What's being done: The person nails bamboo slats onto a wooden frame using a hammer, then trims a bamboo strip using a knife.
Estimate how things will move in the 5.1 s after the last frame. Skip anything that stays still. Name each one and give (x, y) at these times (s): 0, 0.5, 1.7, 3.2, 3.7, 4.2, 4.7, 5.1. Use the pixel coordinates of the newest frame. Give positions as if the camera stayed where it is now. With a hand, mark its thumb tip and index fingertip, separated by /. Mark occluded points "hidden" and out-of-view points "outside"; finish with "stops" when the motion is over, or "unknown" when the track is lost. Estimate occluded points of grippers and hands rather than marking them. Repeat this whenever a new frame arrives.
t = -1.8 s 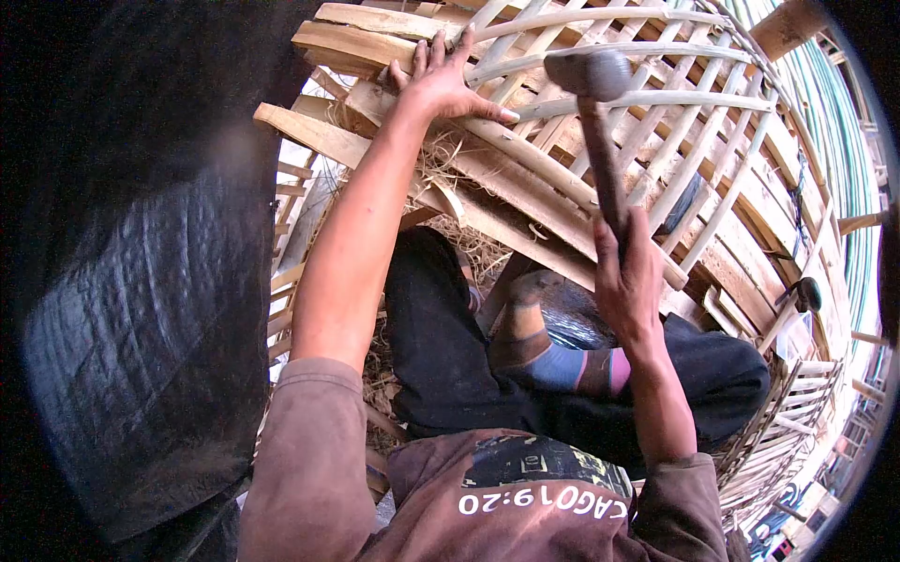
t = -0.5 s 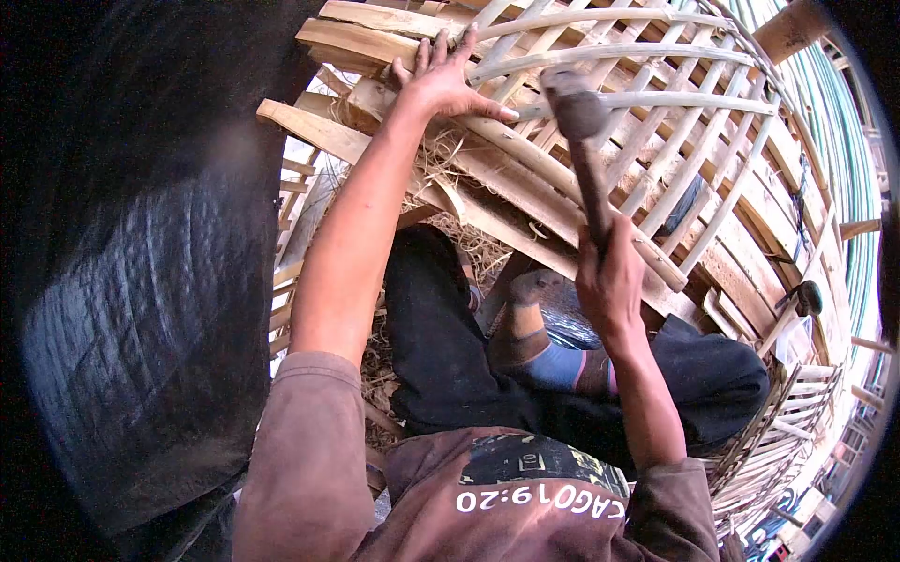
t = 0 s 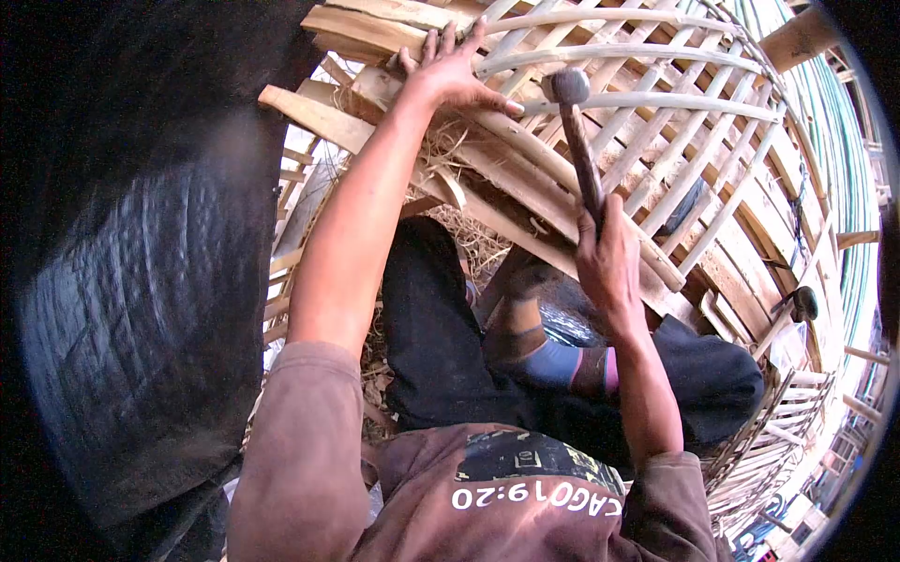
hammer with wooden handle: (581, 152) (585, 174) (775, 242) (829, 319) (825, 317) (821, 318) (809, 315) (632, 341)
bamboo slat frame panel: (637, 103) (635, 99) (715, 112) (824, 65) (813, 70) (822, 87) (823, 84) (719, 98)
right hand: (585, 215)/(601, 217) (589, 237)/(602, 235) (736, 307)/(724, 305) (787, 350)/(776, 323) (780, 348)/(769, 323) (779, 350)/(767, 327) (759, 352)/(744, 332) (598, 393)/(600, 382)

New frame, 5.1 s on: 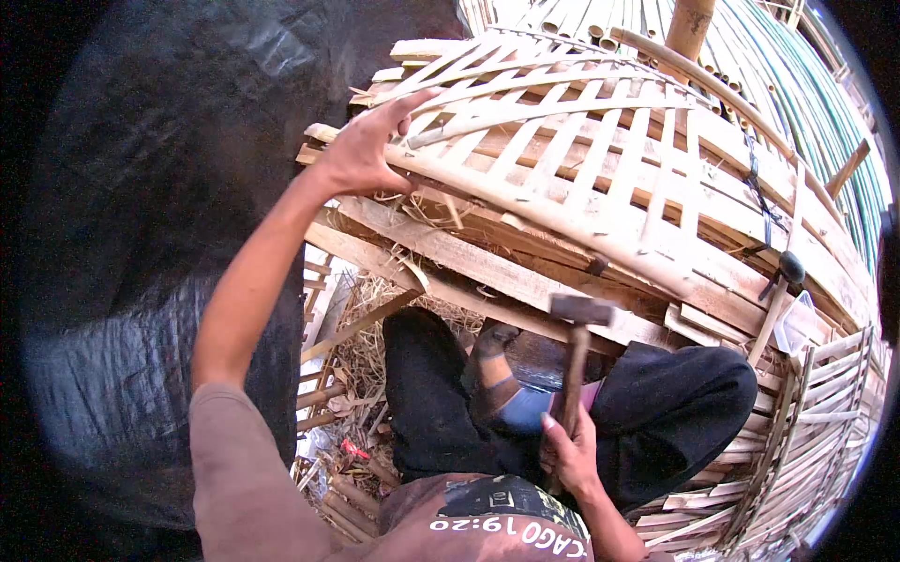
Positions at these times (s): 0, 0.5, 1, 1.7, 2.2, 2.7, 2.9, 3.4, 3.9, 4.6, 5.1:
hammer with wooden handle: (574, 368) (522, 358) (512, 153) (506, 172) (512, 138) (512, 151) (512, 161) (521, 142) (509, 208) (478, 211) (506, 188)
bamboo slat frame panel: (562, 126) (548, 134) (557, 131) (543, 136) stops
left hand: (416, 188)/(437, 90) (441, 157)/(435, 138) (455, 129)/(427, 115) (463, 173)/(446, 126) (462, 173)/(447, 129) unknown
right hand: (544, 420)/(553, 412) (527, 418)/(544, 410) (538, 190)/(556, 194) (531, 208)/(549, 209) (531, 173)/(541, 185) (535, 166)/(545, 175) (529, 177)/(539, 186) (536, 180)/(549, 189) (511, 256)/(526, 254) (476, 257)/(490, 251) (504, 236)/(520, 236)

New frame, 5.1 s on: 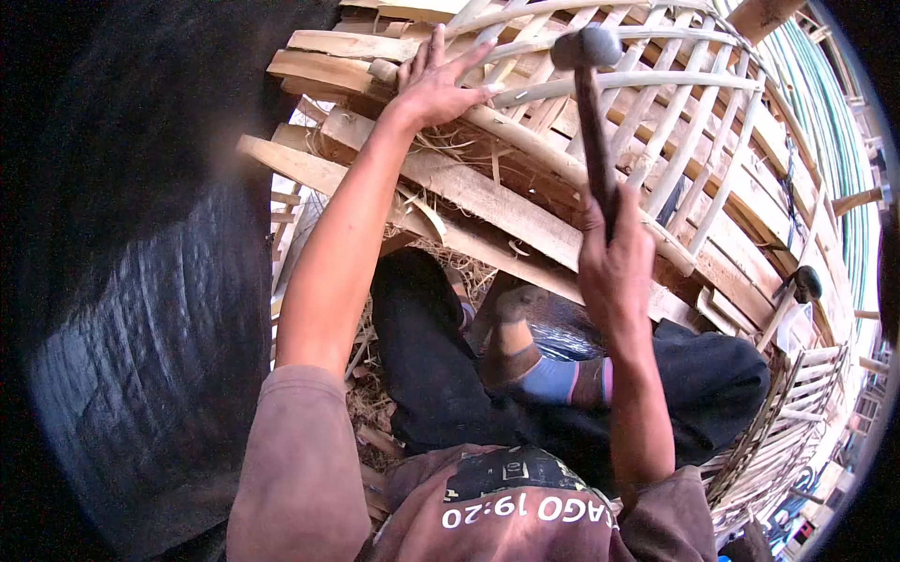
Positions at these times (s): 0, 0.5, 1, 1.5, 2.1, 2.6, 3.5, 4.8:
hammer with wooden handle: (596, 138) (567, 168) (599, 204) (572, 203) (566, 206) (581, 194) (549, 216) (579, 200)
bamboo slat frame panel: (619, 84) (613, 82) (607, 108) (604, 113) (598, 117) stops
left hand: (494, 92)/(489, 43) (500, 125)/(491, 92) (489, 169)/(477, 131) (462, 82)/(461, 61) (433, 65)/(436, 50) (421, 67)/(428, 50) (411, 69)/(420, 60) (402, 69)/(411, 61)
right hand: (587, 200)/(603, 202) (569, 226)/(581, 218) (598, 264)/(605, 256) (574, 262)/(584, 246) (570, 259)/(581, 247) (583, 254)/(596, 244) (564, 257)/(581, 253) (572, 261)/(590, 258)

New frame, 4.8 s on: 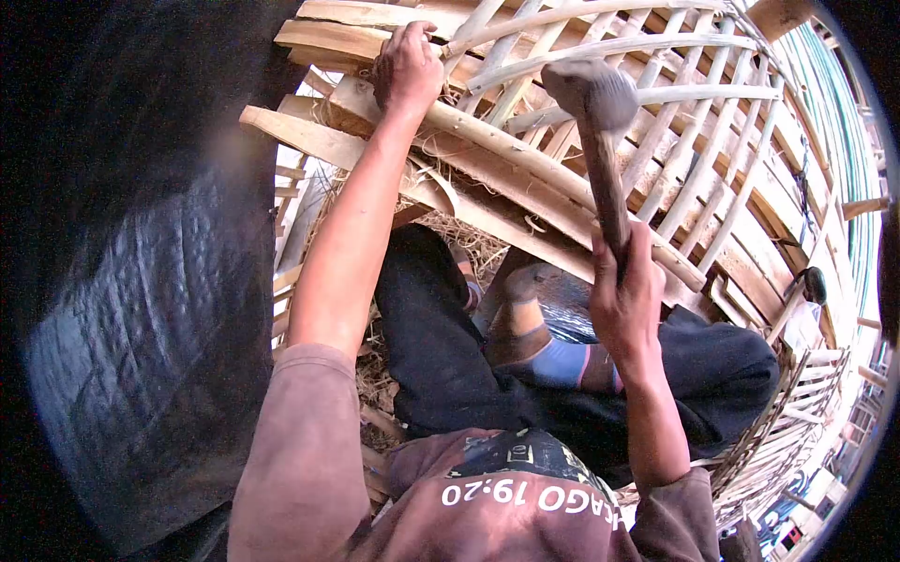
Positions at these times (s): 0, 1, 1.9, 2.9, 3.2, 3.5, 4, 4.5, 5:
hammer with wooden handle: (605, 176) (660, 252) (684, 333) (688, 290) (639, 320) (598, 315) (600, 297) (620, 283) (650, 282)
bamboo slat frame panel: (619, 98) (607, 93) (703, 35) (760, 24) (670, 61) (632, 81) (639, 60) (628, 63) (645, 64)
left hand: (419, 37)/(427, 29) (494, 165)/(533, 116) outside unknown
right hand: (596, 238)/(613, 236) (651, 303)/(644, 306) (640, 368)/(663, 355) (649, 359)/(662, 325) (624, 392)/(642, 374) (596, 393)/(611, 369) (593, 375)/(609, 352) (605, 368)/(616, 341) (635, 370)/(641, 333)

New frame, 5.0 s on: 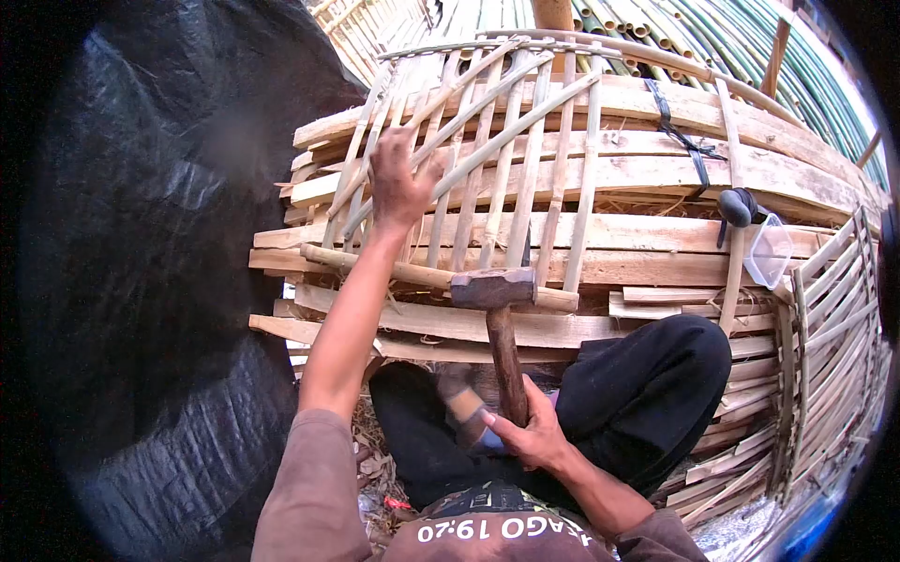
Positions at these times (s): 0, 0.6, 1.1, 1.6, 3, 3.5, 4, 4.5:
hammer with wooden handle: (503, 344) (496, 345) (491, 348) (523, 300) (663, 188) stops
loose bamboo strip: (735, 183) (735, 183) (735, 183) (735, 183) (737, 191) (745, 225) (757, 261) (530, 122)
left hand: (443, 161)/(413, 126) (351, 178)/(339, 175) (397, 394)/(376, 378) (433, 443)/(414, 425) (408, 412)/(396, 399) (411, 420)/(402, 409) stops
right hand: (482, 419)/(492, 389) (478, 420)/(485, 388) (477, 415)/(487, 389) (512, 367)/(528, 344) (719, 280)/(743, 259) (736, 269)/(754, 254) (763, 277)/(757, 265) (509, 140)/(523, 98)

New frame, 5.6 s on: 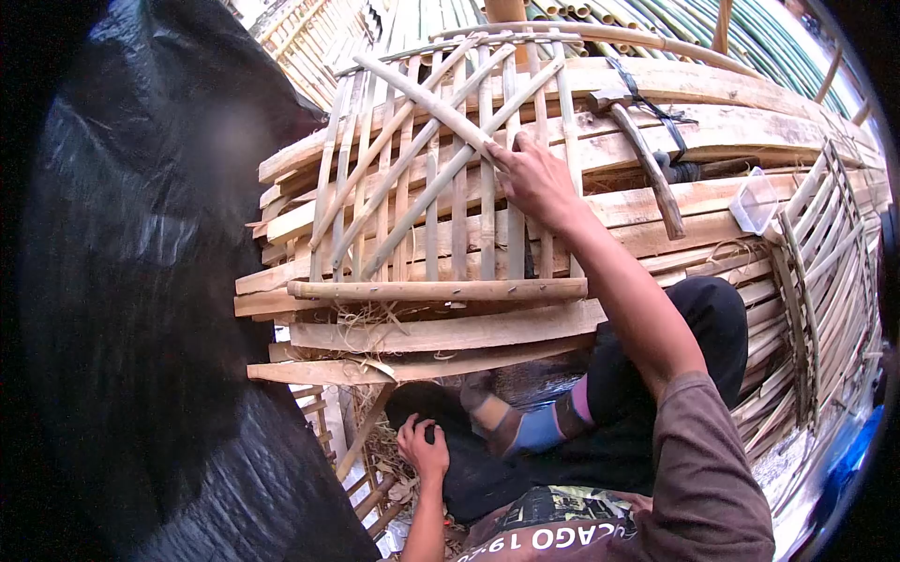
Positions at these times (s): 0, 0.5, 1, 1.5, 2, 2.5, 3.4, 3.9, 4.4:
loose bamboo strip: (492, 149) (492, 151) (483, 158) (478, 164) (469, 171) (458, 176) (460, 179) (453, 174) (448, 168)
left hand: (438, 430)/(433, 424) (439, 431)/(433, 425) (439, 432)/(433, 425) (438, 432)/(432, 427) (436, 431)/(431, 425) (436, 431)/(431, 425) (436, 430)/(431, 424) (437, 429)/(431, 424) (433, 418)/(411, 407)
right hand: (506, 172)/(491, 144) (506, 175)/(490, 148) (503, 184)/(484, 156) (501, 195)/(475, 162) (484, 197)/(470, 169) (465, 194)/(456, 171) (460, 190)/(454, 165) (463, 189)/(453, 164) (467, 187)/(458, 164)

